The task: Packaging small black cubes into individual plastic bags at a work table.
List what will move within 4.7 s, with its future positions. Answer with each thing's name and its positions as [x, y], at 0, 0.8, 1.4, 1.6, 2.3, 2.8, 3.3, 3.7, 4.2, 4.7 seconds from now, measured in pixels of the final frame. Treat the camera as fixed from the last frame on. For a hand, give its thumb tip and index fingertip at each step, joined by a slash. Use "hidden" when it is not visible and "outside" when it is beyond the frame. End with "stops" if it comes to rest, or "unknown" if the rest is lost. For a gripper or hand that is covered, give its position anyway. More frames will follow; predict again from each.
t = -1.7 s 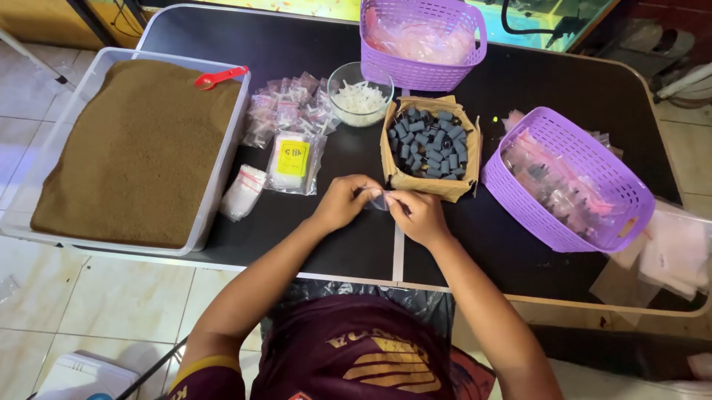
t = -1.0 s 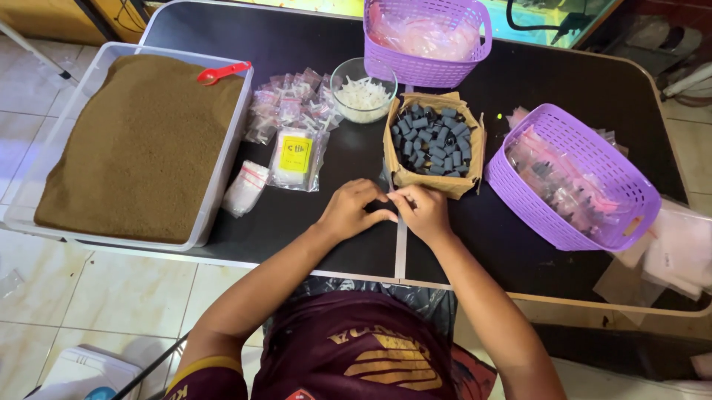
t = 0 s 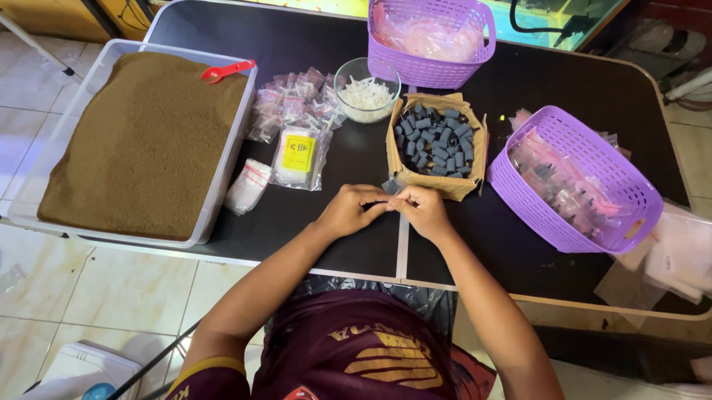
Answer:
small clear zip bag: [392, 190] [390, 195] [389, 193] [390, 190] [391, 192] [383, 193] [385, 197] [382, 200] [383, 199] [374, 186]
left hand: [392, 207]/[396, 199] [385, 196]/[385, 195] [385, 196]/[382, 197] [388, 197]/[382, 198] [387, 198]/[392, 192] [391, 208]/[389, 182] [393, 209]/[389, 181] [394, 210]/[391, 186] [396, 217]/[393, 182] [386, 201]/[375, 160]
right hand: [386, 197]/[390, 204] [393, 194]/[395, 198] [396, 195]/[404, 193] [393, 193]/[401, 192] [396, 193]/[406, 187] [394, 198]/[398, 197] [396, 194]/[391, 187] [393, 199]/[388, 189] [390, 203]/[388, 194] [392, 200]/[391, 185]

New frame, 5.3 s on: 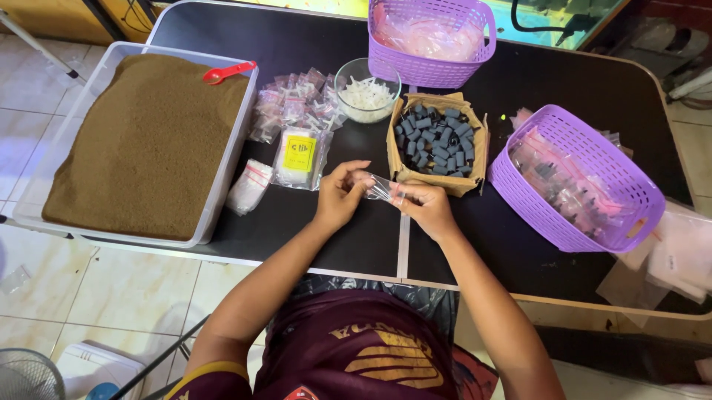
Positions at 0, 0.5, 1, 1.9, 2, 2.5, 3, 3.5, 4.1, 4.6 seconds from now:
small clear zip bag: [380, 189] [381, 188] [385, 206] [380, 198] stops
left hand: [372, 181]/[368, 164] [364, 174]/[370, 171] [395, 218]/[395, 190] [394, 213]/[389, 182] stops
right hand: [390, 201]/[392, 183] [391, 199]/[392, 182] [384, 207]/[385, 196] [424, 174]/[423, 173] [428, 167]/[429, 161] [415, 167]/[420, 155] [423, 173]/[419, 162] [429, 174]/[421, 166] [427, 174]/[419, 159] [442, 160]/[441, 142]

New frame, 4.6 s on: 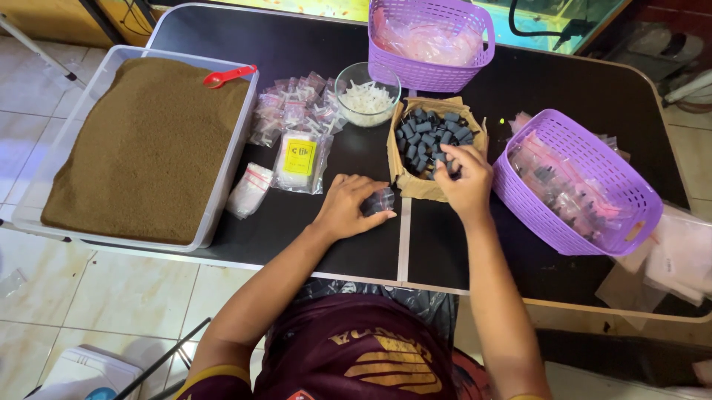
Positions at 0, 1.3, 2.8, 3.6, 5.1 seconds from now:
small black cube: [453, 169] [408, 203] hidden [376, 205] [380, 204]
left hand: [393, 216]/[388, 186] [386, 209]/[384, 183] [384, 205]/[383, 181] [382, 195]/[384, 184] [380, 198]/[381, 179]
right hand: [442, 163]/[441, 145] [388, 192]/[387, 189] [379, 200]/[376, 200] [395, 188]/[390, 188] [393, 189]/[390, 185]

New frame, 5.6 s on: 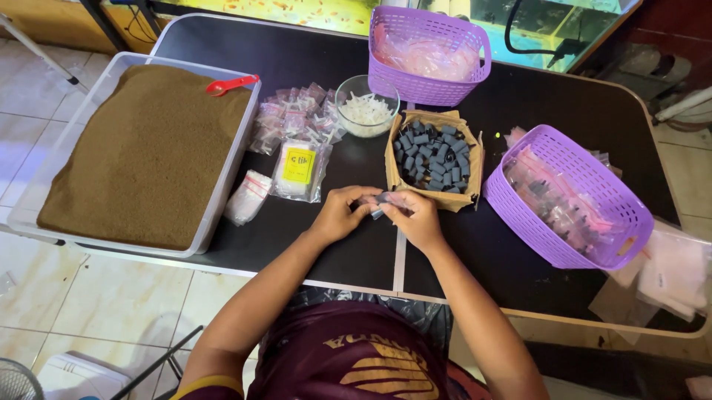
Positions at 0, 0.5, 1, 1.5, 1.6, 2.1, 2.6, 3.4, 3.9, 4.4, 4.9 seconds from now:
left hand: [377, 206]/[382, 190] [375, 204]/[380, 191] [378, 202]/[381, 199] [375, 199]/[379, 196] [374, 199]/[380, 195] [377, 200]/[381, 198] [376, 197]/[380, 194] [381, 209]/[382, 205] stops

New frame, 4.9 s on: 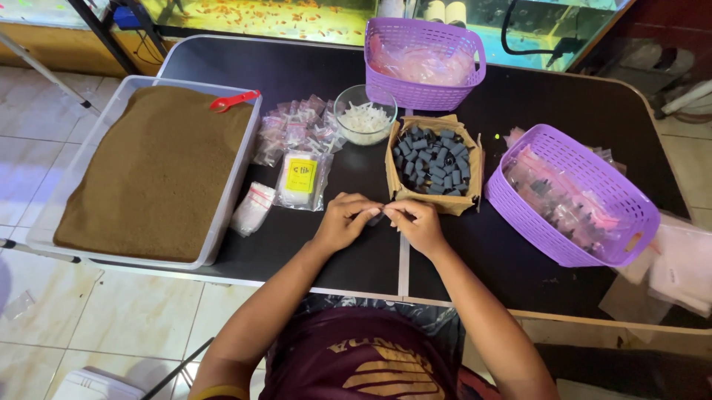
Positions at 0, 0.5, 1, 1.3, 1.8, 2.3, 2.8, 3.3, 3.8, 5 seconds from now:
small clear zip bag: [378, 214] [381, 213] [378, 220] [378, 213] [380, 216] [380, 217] [383, 203] [386, 205] [521, 173] hidden
small black cube: [375, 220] [373, 221] [374, 224] hidden hidden hidden [382, 206] [385, 210] [515, 178] hidden
right hand: [387, 209]/[384, 209] [379, 216]/[381, 207] [375, 224]/[378, 213] [379, 221]/[380, 211] [377, 221]/[380, 211] [377, 221]/[380, 213] [384, 211]/[386, 207] [390, 207]/[391, 207] [527, 170]/[532, 171] [410, 200]/[409, 204]

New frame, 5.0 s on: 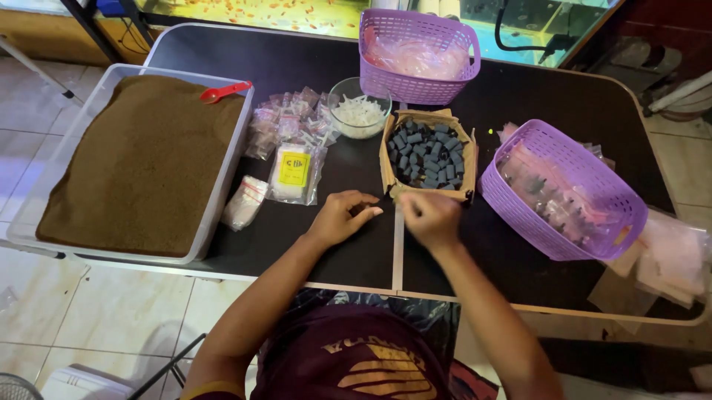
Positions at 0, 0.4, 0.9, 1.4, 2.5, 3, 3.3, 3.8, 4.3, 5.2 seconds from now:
small clear zip bag: hidden hidden hidden hidden [252, 190] [252, 190] [273, 188] [377, 216] [381, 204] [382, 206]
left hand: [379, 210]/[379, 199] [377, 208]/[376, 200] [373, 207]/[374, 199] [372, 206]/[373, 198] [259, 203]/[258, 199] [257, 195]/[253, 200] [279, 188]/[281, 192] [379, 208]/[381, 209] [381, 205]/[371, 199] [384, 212]/[375, 213]
right hand: [405, 195]/[404, 198] [388, 208]/[392, 210] [390, 208]/[390, 209] [389, 208]/[390, 209] [390, 208]/[390, 208] [390, 209]/[390, 209] [390, 209]/[390, 209] [383, 214]/[383, 212] [390, 204]/[388, 204] [385, 210]/[393, 218]

